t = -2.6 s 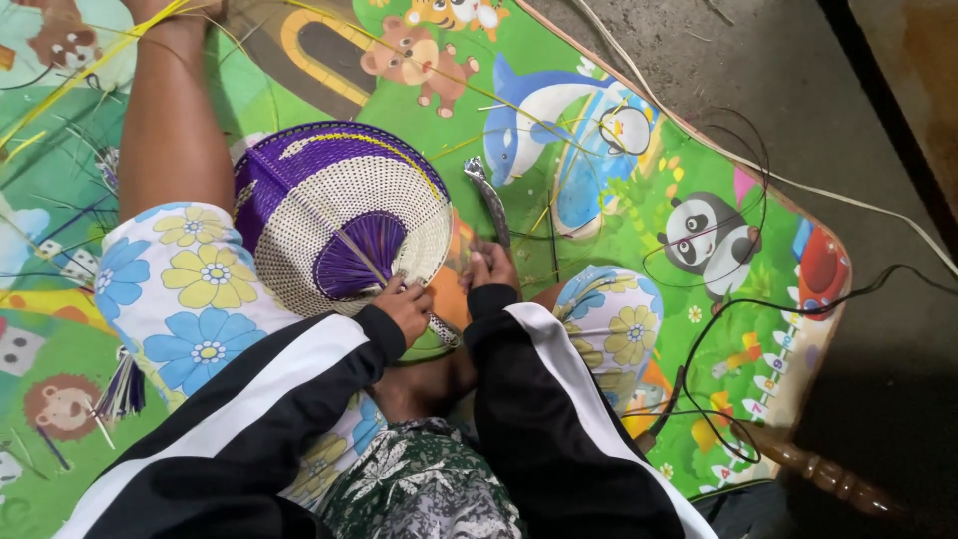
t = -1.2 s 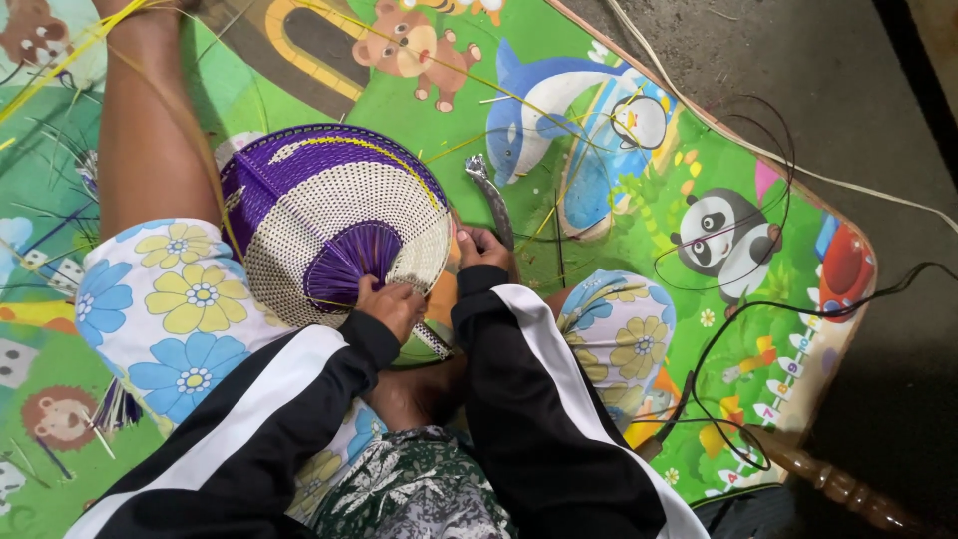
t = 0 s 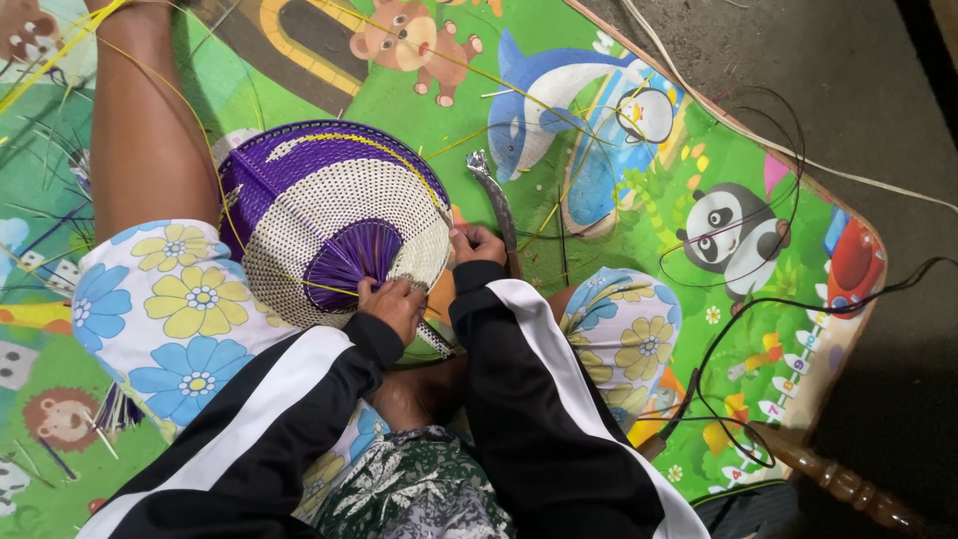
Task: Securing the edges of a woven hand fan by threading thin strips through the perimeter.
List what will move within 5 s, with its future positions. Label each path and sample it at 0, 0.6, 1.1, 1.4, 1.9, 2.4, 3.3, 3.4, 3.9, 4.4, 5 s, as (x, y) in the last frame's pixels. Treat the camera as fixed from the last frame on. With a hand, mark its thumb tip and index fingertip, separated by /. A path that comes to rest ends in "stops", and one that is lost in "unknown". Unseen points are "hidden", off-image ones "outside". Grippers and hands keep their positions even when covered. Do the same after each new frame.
purple and white woven fan: (335, 225) (335, 225) (327, 226) (322, 222) (326, 216) (322, 215) stops
long thin yellow strip: (201, 127) (200, 123) (198, 136) (194, 135) (210, 152) (262, 169) (323, 145) (325, 145) (332, 149) (335, 141) (334, 139)
small metal blade tool: hidden hidden hidden hidden hidden hidden (441, 217) (440, 216) (442, 218) (445, 221) (462, 208)
left hand: (420, 311)/(419, 304) (422, 313)/(418, 311) (408, 258)/(403, 251) (409, 215)/(399, 211) (431, 223)/(416, 231) (412, 212)/(407, 221) (416, 191)/(404, 194) (416, 192)/(404, 195) (421, 196)/(408, 197) (420, 195)/(409, 188) (421, 198)/(410, 190)

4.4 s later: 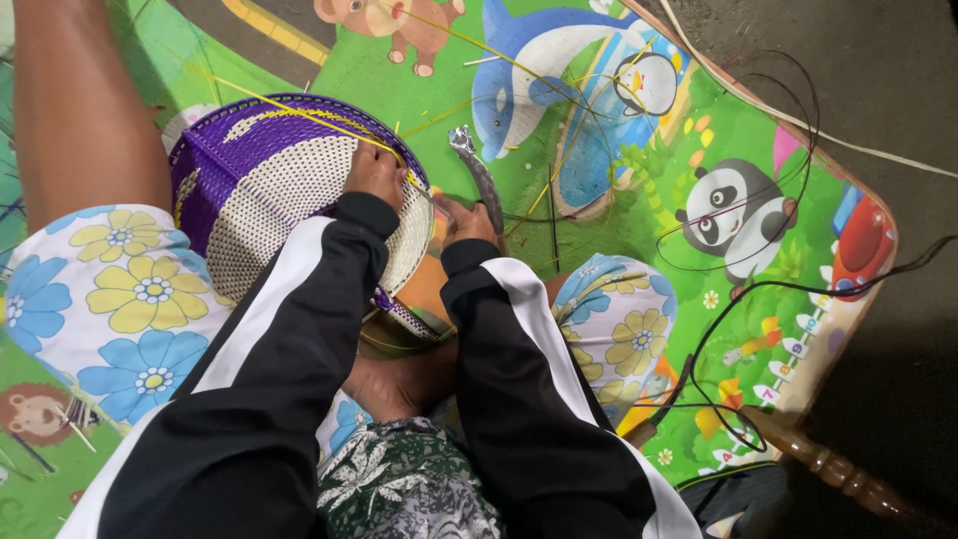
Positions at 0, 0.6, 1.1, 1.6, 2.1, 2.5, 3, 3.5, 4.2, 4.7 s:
long thin yellow strip: (307, 115) (306, 112) (314, 108) (351, 101) (349, 110) (355, 110) (353, 109) (356, 111) (354, 108) (367, 108)
small metal blade tool: (433, 201) (451, 186) (460, 191) (444, 193) (427, 196) stops
left hand: (405, 174)/(393, 166) (407, 175)/(395, 167) (399, 171)/(388, 167) (405, 175)/(393, 172) (418, 196)/(394, 178) (413, 177)/(392, 176) (412, 175)/(393, 177) (415, 183)/(395, 178) (395, 179)/(387, 180) (396, 161)/(418, 172)
right hand: (454, 220)/(438, 200) (459, 215)/(453, 208) (456, 211)/(456, 209) (448, 201)/(452, 204) (426, 196)/(430, 200) (446, 207)/(446, 208) (428, 214)/(439, 216) stops

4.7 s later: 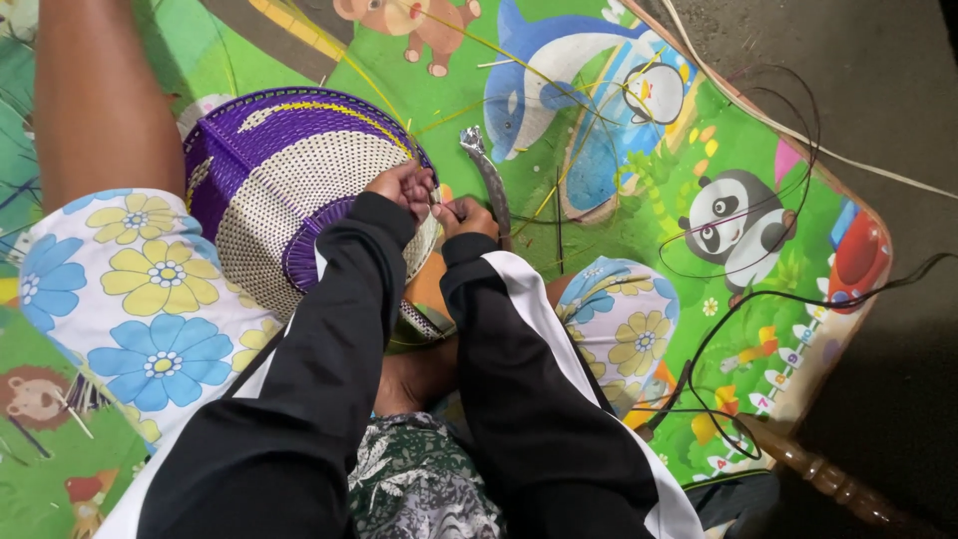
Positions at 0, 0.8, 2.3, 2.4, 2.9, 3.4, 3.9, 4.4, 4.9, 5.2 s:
long thin yellow strip: (382, 108) (379, 117) (387, 128) stops
small metal blade tool: (440, 201) (436, 200) (435, 202) (435, 203) (436, 202) (436, 200) (440, 205) (448, 201) (456, 197) (461, 194)
left hand: (408, 160)/(429, 172) (422, 180)/(415, 182) (428, 181)/(417, 184) (427, 185)/(416, 185) (422, 183)/(411, 182) (422, 183)/(412, 179) (425, 188)/(414, 187) (427, 186)/(417, 186) (422, 183)/(414, 181) (420, 180)/(411, 180)
right hand: (435, 210)/(447, 210) (435, 209)/(445, 207) (433, 211)/(444, 207) (434, 210)/(444, 207) (433, 211)/(443, 208) (434, 212)/(442, 209) (443, 210)/(446, 207) (466, 212)/(460, 213) (468, 212)/(461, 213) (468, 205)/(461, 203)

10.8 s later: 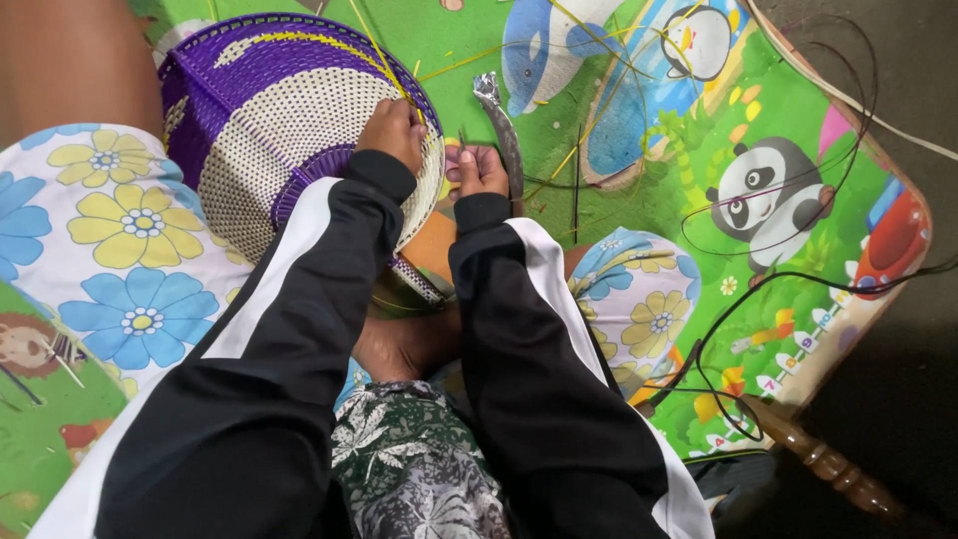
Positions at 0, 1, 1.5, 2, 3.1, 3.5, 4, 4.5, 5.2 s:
long thin yellow strip: (388, 69) (395, 73) (436, 162) (408, 110) (424, 100) (440, 133) (451, 170) (438, 125) (470, 254)
left hand: (421, 129)/(412, 125) (426, 138)/(415, 130) (428, 135)/(405, 119) (416, 135)/(411, 128) (418, 178)/(433, 131) stops
right hand: (467, 152)/(461, 153) (441, 156)/(448, 162) (472, 213)/(478, 221) (449, 168)/(459, 167) (445, 177)/(458, 167) (468, 219)/(481, 214) (464, 230)/(473, 236) (456, 225)/(459, 231) (463, 244)/(464, 245)

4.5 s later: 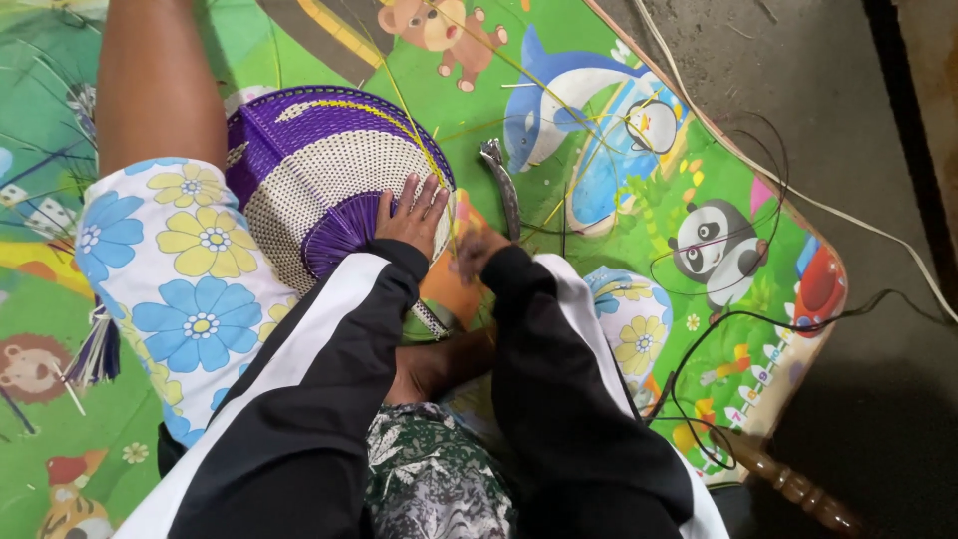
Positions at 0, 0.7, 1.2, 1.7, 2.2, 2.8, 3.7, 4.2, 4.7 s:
long thin yellow strip: (446, 187) (469, 294) (498, 376) (488, 338) (485, 354) (486, 328) (495, 323) (489, 326) (481, 327)
left hand: (427, 229)/(444, 192) (425, 229)/(446, 192) (423, 229)/(444, 193) (424, 231)/(443, 194) (423, 230)/(443, 195) (423, 229)/(444, 194) (439, 218)/(422, 150) (437, 219)/(432, 163) (436, 218)/(435, 172)
right hand: (455, 271)/(458, 276) (464, 286)/(464, 287) (462, 277)/(464, 273) (455, 251)/(460, 253) (459, 244)/(469, 249) (460, 232)/(467, 238) (464, 236)/(463, 226) (456, 230)/(463, 224) (464, 236)/(460, 224)

